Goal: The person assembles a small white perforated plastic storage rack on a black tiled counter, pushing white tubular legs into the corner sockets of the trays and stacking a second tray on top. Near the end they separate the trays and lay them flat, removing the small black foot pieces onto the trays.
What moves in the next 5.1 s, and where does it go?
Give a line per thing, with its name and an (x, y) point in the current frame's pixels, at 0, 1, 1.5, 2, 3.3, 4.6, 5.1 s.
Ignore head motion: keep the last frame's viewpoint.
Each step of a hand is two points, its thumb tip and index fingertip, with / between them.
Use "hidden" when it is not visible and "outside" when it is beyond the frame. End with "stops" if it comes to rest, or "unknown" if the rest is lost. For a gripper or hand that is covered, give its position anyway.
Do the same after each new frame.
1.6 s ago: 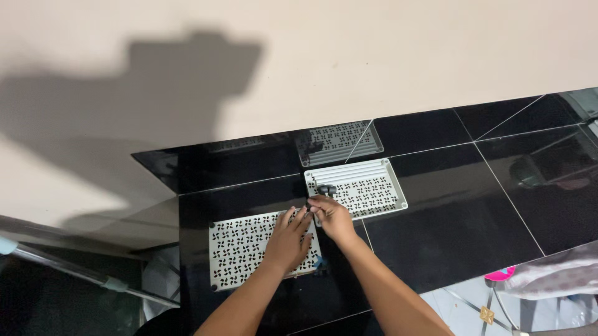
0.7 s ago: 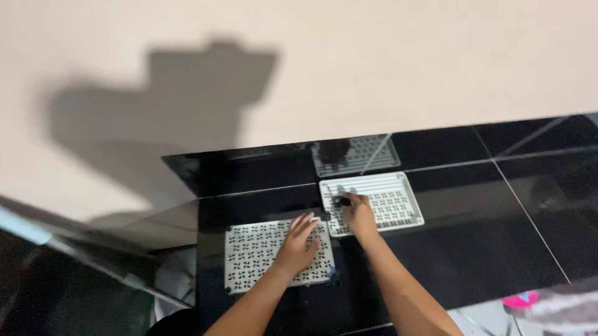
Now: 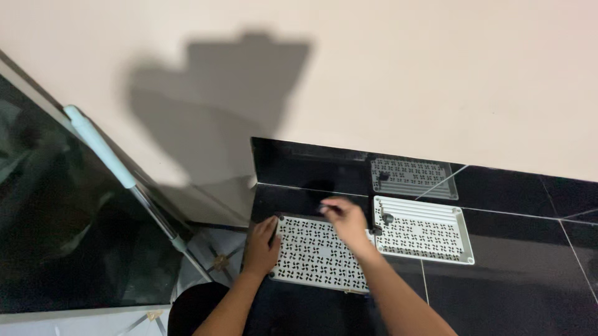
small black caster wheel: (377, 231) (377, 231) (377, 231) (377, 231) (377, 231) (377, 231) (367, 240)
small black caster wheel: (323, 209) (284, 216) (287, 218) (287, 218) (287, 218) (287, 218) (277, 232)
small black caster wheel: (387, 218) (387, 218) (390, 219) (392, 219) (276, 273) (275, 277) (263, 253)
left hand: (280, 232)/(277, 213) (279, 238)/(279, 218) (279, 226)/(276, 210) (375, 251)/(378, 229) (273, 280)/(269, 271) (274, 288)/(269, 266) (263, 274)/(257, 259)
right hand: (324, 210)/(322, 202) (289, 222)/(281, 214) (376, 206)/(377, 196) (387, 220)/(392, 216) (280, 278)/(276, 270) (390, 277)/(386, 277) (405, 277)/(390, 268)

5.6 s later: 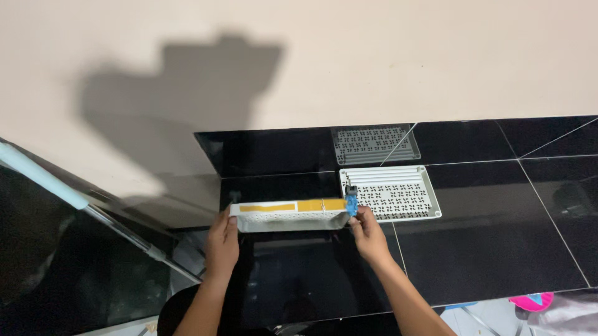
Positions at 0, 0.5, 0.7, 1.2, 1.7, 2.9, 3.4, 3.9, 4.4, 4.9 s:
white plastic tube leg: (385, 182) (385, 182) (385, 182) (385, 182) (382, 180) (350, 170) (352, 165) stops
white plastic tube leg: (384, 178) (384, 178) (384, 178) (384, 178) (384, 178) (384, 178) (384, 176) (371, 187) (282, 181) (243, 171)
left hand: (233, 218)/(234, 206) (242, 207)/(242, 207) (243, 207)/(244, 204) (276, 207)/(271, 192) (341, 219)/(338, 193) (342, 221)/(337, 194) (339, 216)/(337, 191) (251, 208)/(253, 199) (244, 209)/(243, 193) (244, 208)/(243, 192)
right hand: (351, 219)/(350, 213) (347, 208)/(346, 207) (345, 208)/(345, 206) (377, 190)/(377, 181) (385, 186)/(384, 179) (343, 174)/(350, 170) (376, 183)/(375, 169) (370, 191)/(368, 183) (280, 178)/(281, 172) (238, 167)/(243, 161)

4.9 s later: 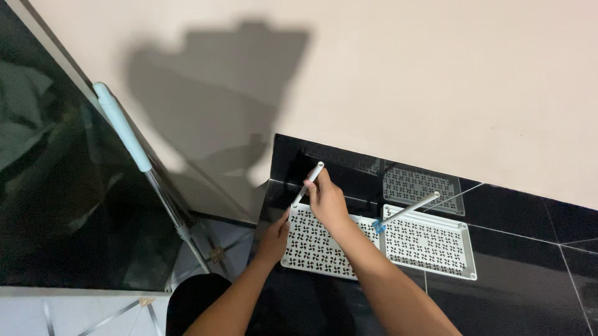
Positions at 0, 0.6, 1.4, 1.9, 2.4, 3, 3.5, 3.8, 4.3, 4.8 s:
white perforated tray with blue corner: (331, 243) (331, 242) (339, 244) (342, 246) (341, 247) (336, 243) stops
white plastic tube leg: (427, 222) (427, 222) (427, 222) (428, 223) (427, 237) (365, 245) (299, 248) (297, 250) (297, 247) (290, 253)
left hand: (291, 220)/(292, 204) (289, 221)/(291, 206) (300, 223)/(296, 210) (393, 264)/(397, 251) (390, 290)/(391, 276) (319, 269)/(315, 256) (286, 270)/(279, 248) (286, 269)/(281, 250) (285, 269)/(281, 250) (285, 271)/(276, 254)
right hand: (307, 182)/(312, 178) (303, 181)/(308, 171) (395, 236)/(392, 227) (422, 236)/(424, 219) (429, 243)/(433, 235) (361, 250)/(364, 240) (295, 256)/(296, 248) (294, 260)/(294, 251) (292, 254)/(295, 249) (288, 266)/(294, 243)

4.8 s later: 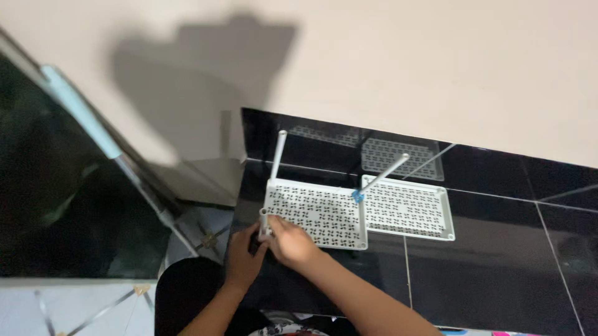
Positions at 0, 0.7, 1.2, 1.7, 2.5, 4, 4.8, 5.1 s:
plain white perforated tray: (406, 208) (406, 208) (406, 208) (406, 208) (406, 208) (406, 208) (428, 219) (482, 203)
white plastic tube leg: (406, 185) (406, 185) (405, 192) (425, 209) (385, 235) stops
left hand: (265, 245)/(255, 228) (372, 244)/(372, 234) (377, 233)/(378, 223) (367, 257)/(369, 233) (361, 254)/(368, 237) (362, 254)/(368, 237) (357, 262)/(357, 243) (314, 245)/(314, 235)
right hand: (262, 236)/(267, 214) (398, 196)/(402, 184) (397, 198)/(397, 184) (419, 214)/(421, 211) (379, 238)/(383, 235) (386, 251)/(385, 235) (479, 254)/(479, 253) (538, 263)/(532, 264)

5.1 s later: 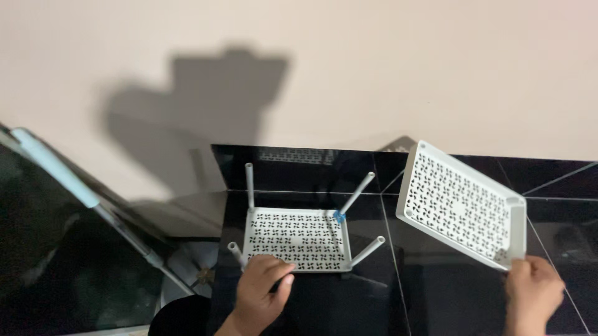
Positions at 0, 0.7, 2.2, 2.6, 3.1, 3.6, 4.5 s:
plain white perforated tray: (462, 207) (306, 190) (312, 201) (303, 206) (309, 204) (304, 206) (295, 205)
white plastic tube leg: (367, 252) (367, 252) (367, 252) (367, 252) (353, 257) (352, 254) (360, 257)
left hand: (291, 276)/(290, 266) (219, 233)/(218, 214) (243, 248)/(238, 240) (245, 270)/(226, 260) (374, 257)/(374, 242) (378, 249)/(379, 238) (336, 200)/(334, 190)
right hand: (524, 263)/(519, 264) (390, 217)/(390, 220) (251, 262)/(226, 240) (255, 270)/(234, 246) (402, 250)/(396, 232) (390, 249)/(388, 232) (370, 170)/(371, 162)

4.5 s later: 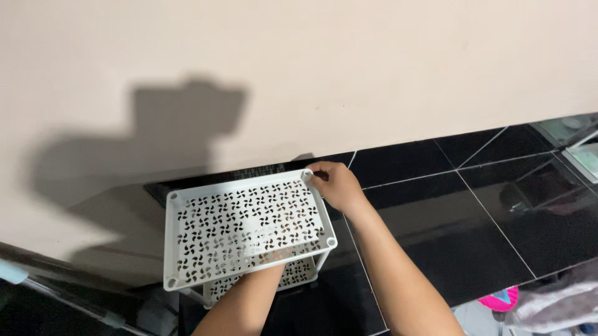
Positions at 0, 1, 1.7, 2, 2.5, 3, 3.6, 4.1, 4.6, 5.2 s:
plain white perforated tray: (249, 227) (256, 225) (244, 220) (256, 217) (258, 217) (260, 218) (258, 217) (261, 217) (264, 218) (245, 223)
left hand: (290, 211)/(287, 202) (295, 216)/(291, 205) (135, 221)/(147, 210) (202, 200)/(206, 188) (193, 201)/(201, 191) (191, 201)/(200, 192) (182, 202)/(198, 190) (189, 201)/(203, 196) (192, 200)/(203, 195) (182, 283)/(190, 272)
right hand: (308, 177)/(309, 169) (308, 178)/(307, 174) (184, 191)/(164, 183) (185, 193)/(169, 189) (187, 196)/(169, 189) (180, 199)/(167, 191) (175, 202)/(164, 194) (177, 192)/(178, 192) (181, 190)/(185, 191) (177, 292)/(162, 274)

